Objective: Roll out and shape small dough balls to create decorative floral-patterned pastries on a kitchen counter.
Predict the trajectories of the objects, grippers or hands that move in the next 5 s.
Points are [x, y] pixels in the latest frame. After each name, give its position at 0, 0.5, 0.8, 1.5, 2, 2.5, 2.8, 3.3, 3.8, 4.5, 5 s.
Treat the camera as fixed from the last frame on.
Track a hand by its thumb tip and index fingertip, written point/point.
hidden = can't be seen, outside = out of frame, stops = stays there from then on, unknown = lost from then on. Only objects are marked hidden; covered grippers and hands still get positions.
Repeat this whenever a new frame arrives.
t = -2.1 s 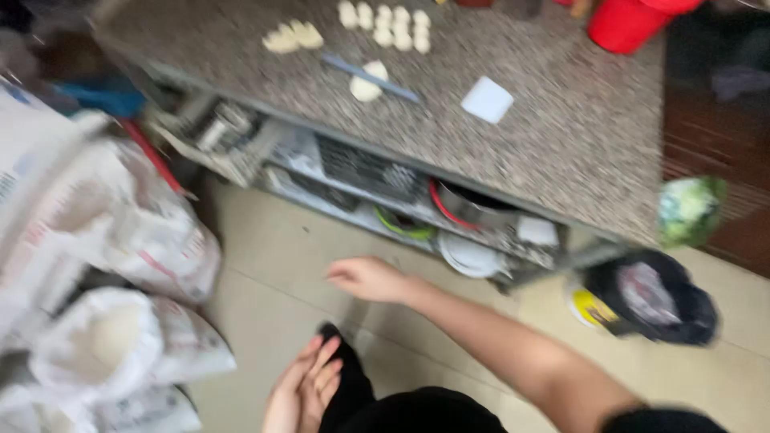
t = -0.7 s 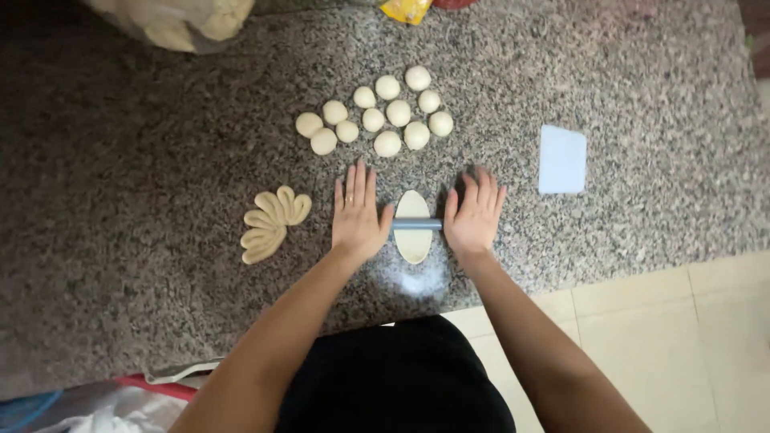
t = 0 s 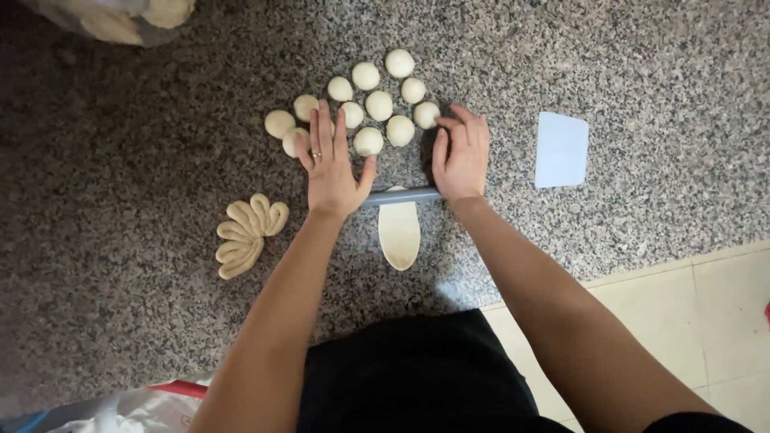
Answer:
blue-gray rolling pin: [399, 196] [405, 203] [407, 218] [413, 251] [402, 237] [398, 194] [399, 187] [399, 220] [409, 262] [415, 313] [412, 298]
elongated piece of dough: [398, 229] [404, 240] [404, 246] [410, 273] [400, 266] [399, 238] [399, 235] [398, 249] [403, 260] [405, 270] [406, 257]
left hand: [375, 155]/[342, 110] [368, 143]/[354, 109] [366, 165]/[348, 125] [365, 169]/[355, 136] [390, 182]/[362, 144] [385, 146]/[354, 110] [389, 136]/[356, 101] [391, 176]/[361, 143] [378, 235]/[363, 202] [365, 302]/[366, 265] [372, 223]/[355, 186]
right hand: [438, 130]/[438, 123] [437, 136]/[437, 129] [439, 150]/[444, 145] [445, 176]/[450, 164] [437, 180]/[448, 150] [427, 143]/[464, 109] [424, 132]/[460, 100] [420, 176]/[451, 146] [431, 239]/[455, 205] [443, 304]/[443, 278] [441, 224]/[457, 195]

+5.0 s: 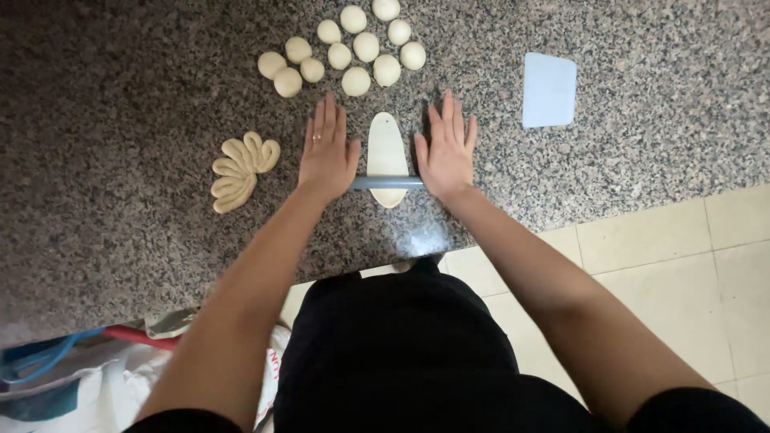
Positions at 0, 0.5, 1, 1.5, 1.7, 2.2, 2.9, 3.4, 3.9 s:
blue-gray rolling pin: [390, 183] [387, 198] [387, 217] [393, 231] [392, 232] [404, 215] [481, 84] [493, 96] [493, 96]
elongated piece of dough: [386, 160] [385, 165] [386, 169] [388, 176] stops
left hand: [355, 138]/[339, 107] [348, 184]/[335, 148] [351, 207]/[338, 174] [356, 229]/[345, 198] [358, 233]/[347, 201] [337, 207]/[339, 185] [370, 142]/[374, 117] [373, 145]/[377, 120] [370, 158]/[379, 129]
right hand: [419, 133]/[432, 107] [409, 173]/[420, 140] [411, 208]/[428, 172] [414, 229]/[424, 194] [414, 234]/[424, 199] [439, 229]/[442, 213] [493, 128]/[509, 113] [394, 144]/[383, 112] [394, 153]/[385, 126]

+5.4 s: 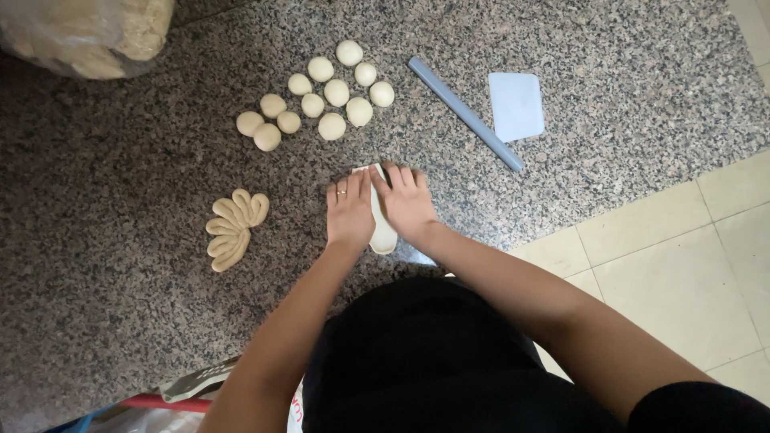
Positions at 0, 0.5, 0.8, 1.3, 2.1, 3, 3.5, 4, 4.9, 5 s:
left hand: [363, 202]/[366, 172] [362, 198]/[365, 167] [366, 207]/[368, 177] [363, 208]/[365, 176] [367, 214]/[365, 180] [375, 220]/[376, 185] [372, 224]/[373, 190] [374, 228]/[373, 195] stops
right hand: [383, 191]/[371, 167] [382, 188]/[372, 163] [383, 197]/[371, 174] [382, 195]/[372, 175] [383, 198]/[377, 181] [383, 205]/[376, 182] [385, 208]/[377, 188] [384, 217]/[377, 195] [389, 223]/[378, 202] [388, 224]/[378, 204]

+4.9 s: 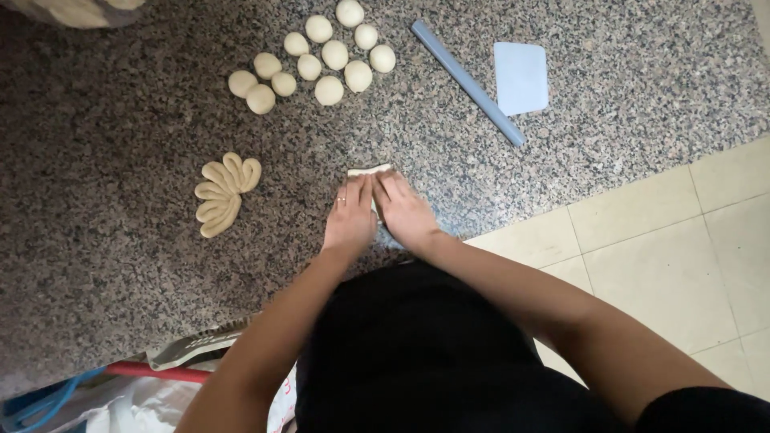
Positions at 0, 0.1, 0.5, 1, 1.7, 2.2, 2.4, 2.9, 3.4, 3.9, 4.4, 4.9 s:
elongated piece of dough: [372, 177] [372, 175] [372, 194] [373, 187] [379, 186] [390, 188] [390, 196] [390, 191] [390, 212] [395, 199] stops
left hand: [370, 209]/[369, 175] [371, 209]/[369, 178] [367, 208]/[363, 171] [374, 225]/[371, 193] [375, 226]/[378, 191] [385, 223]/[387, 189] [388, 221]/[383, 184] [388, 221]/[391, 195] [381, 221]/[382, 198] [391, 223]/[395, 205] [390, 228]/[394, 204] [393, 226]/[395, 211]
right hand: [383, 199]/[373, 178] [383, 201]/[373, 180] [381, 192]/[374, 174] [386, 214]/[374, 192] [394, 208]/[379, 190] [405, 210]/[391, 192] [407, 200]/[394, 184] [402, 208]/[388, 197] [412, 213]/[395, 197] [412, 220]/[396, 208] [417, 216]/[397, 203] [412, 223]/[396, 214]

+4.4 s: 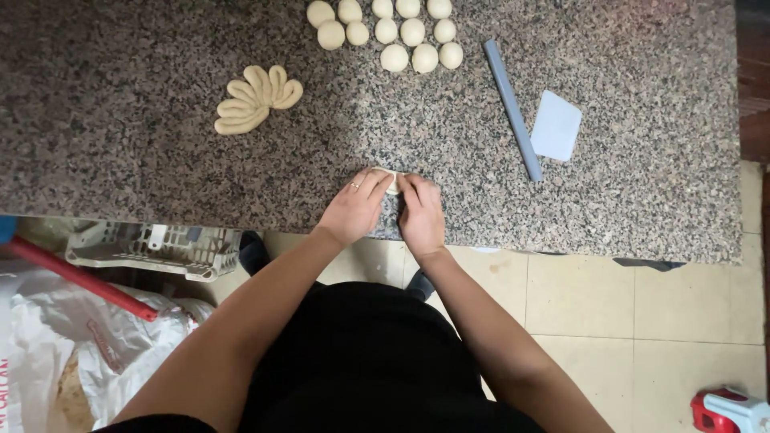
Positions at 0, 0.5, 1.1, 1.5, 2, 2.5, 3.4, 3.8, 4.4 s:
elongated piece of dough: [391, 179] [393, 177] [394, 178] [394, 179] hidden hidden [399, 144] [402, 141] [406, 137]
left hand: [379, 198]/[393, 175] [382, 197]/[389, 185] [380, 203]/[393, 181] [384, 182]/[385, 182] [405, 235]/[389, 181] [415, 131]/[397, 85] [412, 101]/[383, 61] [409, 156]/[401, 114] [414, 102]/[378, 62]
right hand: [409, 195]/[396, 175] [402, 200]/[390, 187] [402, 209]/[392, 185] [408, 194]/[393, 184] [378, 226]/[391, 184] [396, 118]/[409, 86] [408, 94]/[424, 67] [397, 146]/[405, 113] [413, 107]/[445, 86]

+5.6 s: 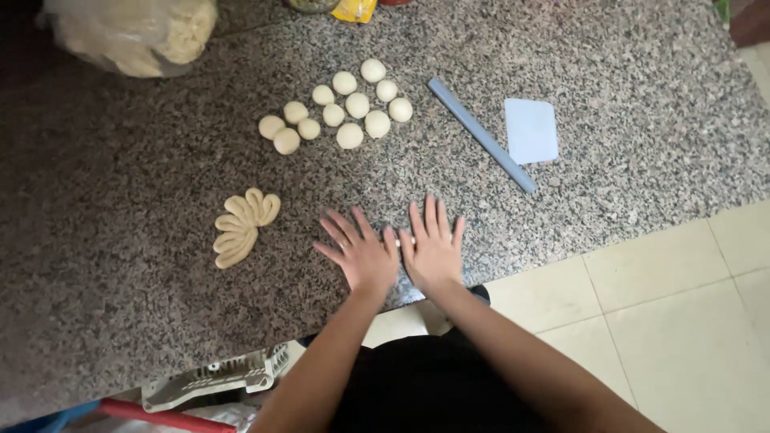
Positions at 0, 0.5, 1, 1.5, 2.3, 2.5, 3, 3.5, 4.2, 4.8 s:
elongated piece of dough: [398, 243] [393, 208] [401, 252] [398, 216] [403, 252] [400, 236] [402, 223] [394, 232] [404, 233] [394, 227]
left hand: [388, 226]/[353, 206] [359, 168]/[325, 142] [381, 258]/[359, 228] [354, 181]/[318, 156] [363, 255]/[339, 228] [350, 214]/[320, 192] [354, 208]/[332, 182] [385, 197]/[371, 172] [385, 208]/[355, 174] [630, 335]/[657, 416]
right hand: [401, 232]/[413, 203] [413, 157]/[440, 130] [418, 252]/[433, 213] [429, 168]/[460, 140] [442, 240]/[460, 206] [441, 193]/[470, 166] [440, 186]/[462, 160] [390, 193]/[397, 164] [415, 199]/[439, 164] [427, 187]/[445, 158]

